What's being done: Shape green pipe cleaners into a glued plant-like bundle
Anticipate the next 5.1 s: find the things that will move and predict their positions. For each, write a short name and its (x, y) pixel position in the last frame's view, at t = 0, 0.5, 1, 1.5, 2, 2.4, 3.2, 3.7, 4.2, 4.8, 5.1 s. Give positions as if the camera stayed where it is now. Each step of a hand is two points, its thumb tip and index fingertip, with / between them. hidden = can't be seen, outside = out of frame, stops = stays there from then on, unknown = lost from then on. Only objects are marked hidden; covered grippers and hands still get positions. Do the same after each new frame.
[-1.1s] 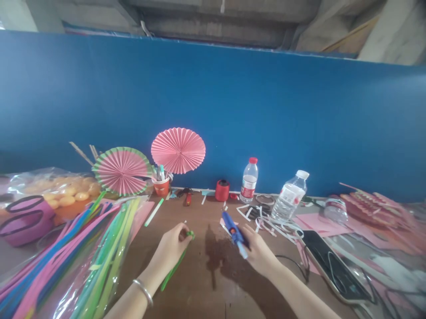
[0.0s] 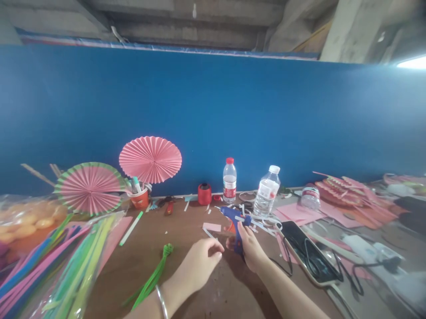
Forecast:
blue hot glue gun: (236, 221) (236, 224) (235, 222) (234, 230) (226, 251) (224, 263) (208, 290) (205, 296) (212, 289) (219, 271) (217, 263)
small pink paper strip: (212, 227) (212, 227) (211, 227) (200, 235) (199, 260) (200, 258) (198, 265) (197, 265) (196, 265) (197, 262) (195, 256)
left hand: (216, 251)/(222, 252) (197, 229)/(199, 226) (209, 228)/(207, 227) (193, 238)/(192, 239) (196, 262)/(192, 273) (192, 267)/(194, 279) (184, 275)/(189, 281) (182, 274)/(186, 285) (182, 273)/(187, 280) (184, 269)/(189, 275) (194, 256)/(195, 266)
right hand: (237, 223)/(232, 226) (234, 243)/(231, 230) (232, 237)/(233, 226) (229, 238)/(228, 238) (237, 254)/(233, 253) (237, 264)/(232, 265) (222, 287)/(216, 277) (223, 287)/(213, 281) (230, 282)/(220, 279) (232, 270)/(227, 269) (230, 265)/(224, 262)

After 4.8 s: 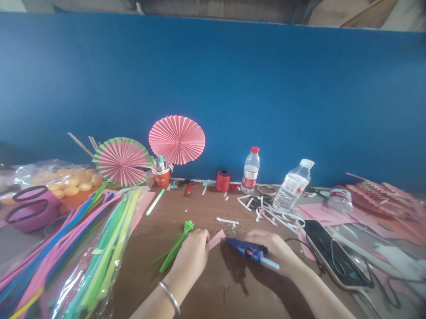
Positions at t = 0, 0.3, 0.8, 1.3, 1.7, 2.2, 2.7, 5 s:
blue hot glue gun: (246, 250) (245, 242) (249, 238) (250, 243) (250, 247) (252, 248) (248, 251) (243, 233)
small pink paper strip: (216, 239) (215, 233) (217, 228) (217, 226) (217, 226) (214, 223) (216, 223) hidden
left hand: (204, 244)/(208, 249) (215, 233)/(215, 242) (215, 239)/(219, 233) (218, 235)/(216, 237) (215, 234)/(214, 236) (213, 232)/(211, 233) (212, 233)/(210, 232) unknown
right hand: (251, 252)/(246, 251) (250, 247)/(243, 243) (252, 245)/(247, 239) (250, 247)/(244, 240) (251, 245)/(245, 237) (253, 246)/(247, 236) (256, 242)/(245, 237) (255, 237)/(244, 227)

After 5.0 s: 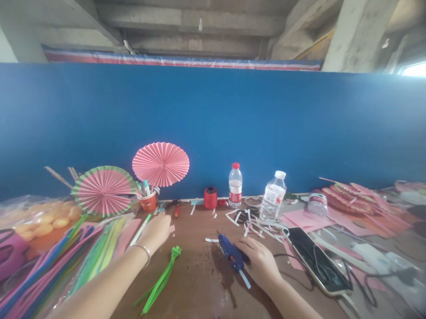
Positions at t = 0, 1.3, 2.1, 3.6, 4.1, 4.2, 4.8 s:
green pipe cleaner bundle: (163, 278) (166, 273) (170, 266) (180, 279) (171, 281) (168, 280) (168, 291)
blue hot glue gun: (232, 253) (244, 239) (248, 240) (227, 249) stops
right hand: (245, 255)/(233, 246) (242, 248)/(244, 252) (248, 239)/(242, 240) (240, 255)/(230, 243) (179, 259)/(181, 269) (177, 260)/(179, 271) (187, 264)/(182, 258)

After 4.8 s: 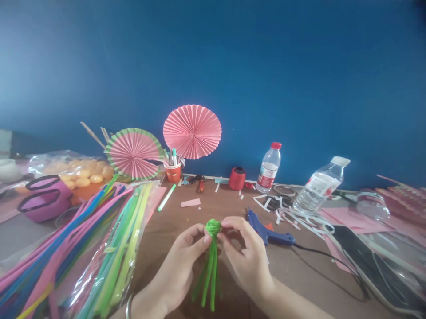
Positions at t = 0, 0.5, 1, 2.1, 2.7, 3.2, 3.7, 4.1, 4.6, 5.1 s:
green pipe cleaner bundle: (212, 261) (202, 265) (196, 263) (209, 232) (204, 241) (204, 243) stops
left hand: (212, 236)/(212, 239) (214, 240)/(209, 244) (211, 237)/(205, 243) (208, 233)/(204, 230) (213, 246)/(210, 233) (211, 245)/(211, 234) (204, 249)/(210, 241) (207, 247)/(208, 234) (205, 247)/(207, 235) (207, 250)/(209, 241)
right hand: (225, 236)/(222, 230) (224, 238)/(218, 235) (223, 239)/(219, 239) (222, 237)/(218, 236) (221, 240)/(217, 239) (221, 243)/(217, 244) (219, 249)/(220, 247) (220, 248)/(221, 251) stops

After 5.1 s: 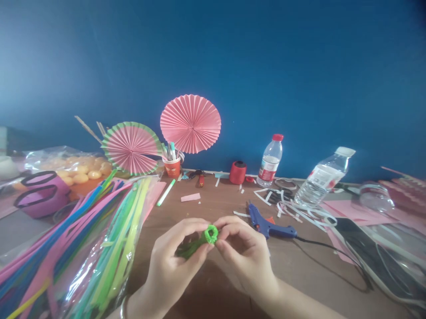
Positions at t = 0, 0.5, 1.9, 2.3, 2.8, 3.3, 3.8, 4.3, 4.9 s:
green pipe cleaner bundle: (202, 239) (202, 241) (202, 241) (204, 241) (207, 241) (212, 238) (211, 237) (214, 237) (194, 221)
left hand: (206, 243)/(208, 234) (203, 244)/(207, 235) (202, 242)/(207, 233) (202, 244)/(208, 237) (202, 243)/(211, 236) (199, 244)/(211, 237) (202, 243)/(211, 237) (201, 245)/(216, 238) (198, 222)/(193, 213)
right hand: (218, 243)/(219, 244) (218, 246)/(219, 247) (217, 244)/(219, 244) (216, 245)/(222, 245) (216, 245)/(222, 244) (216, 245)/(221, 242) (214, 244)/(220, 243) (214, 244)/(222, 244) (214, 255)/(218, 230)

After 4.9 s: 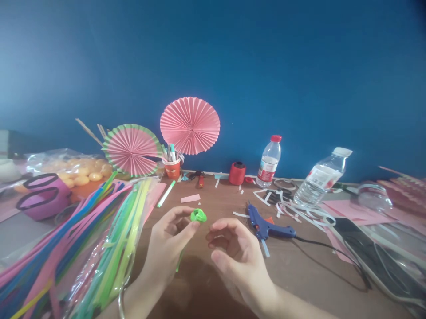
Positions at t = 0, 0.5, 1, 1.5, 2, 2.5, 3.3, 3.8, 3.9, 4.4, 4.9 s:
green pipe cleaner bundle: (194, 222) (183, 236) (181, 238) (192, 244) (212, 231) (195, 251) (195, 256) (192, 259) (192, 260) (202, 260) (213, 228)
left hand: (197, 222)/(193, 214) (191, 213)/(189, 204) (186, 214)/(188, 208) (205, 229)/(206, 225) (208, 234)/(211, 230) (209, 236)/(211, 230) (212, 235)/(211, 236) (213, 236)/(212, 243) (213, 237)/(212, 245) (214, 240)/(207, 240) (211, 238)/(210, 233)
right hand: (213, 254)/(217, 231) (191, 315)/(190, 314) (196, 266)/(203, 273) (221, 230)/(223, 223) (216, 236)/(218, 219) (218, 235)/(223, 219) (223, 234)/(221, 234) (224, 233)/(220, 233) (224, 233)/(220, 234) (225, 234)/(222, 234) (220, 235)/(219, 222)

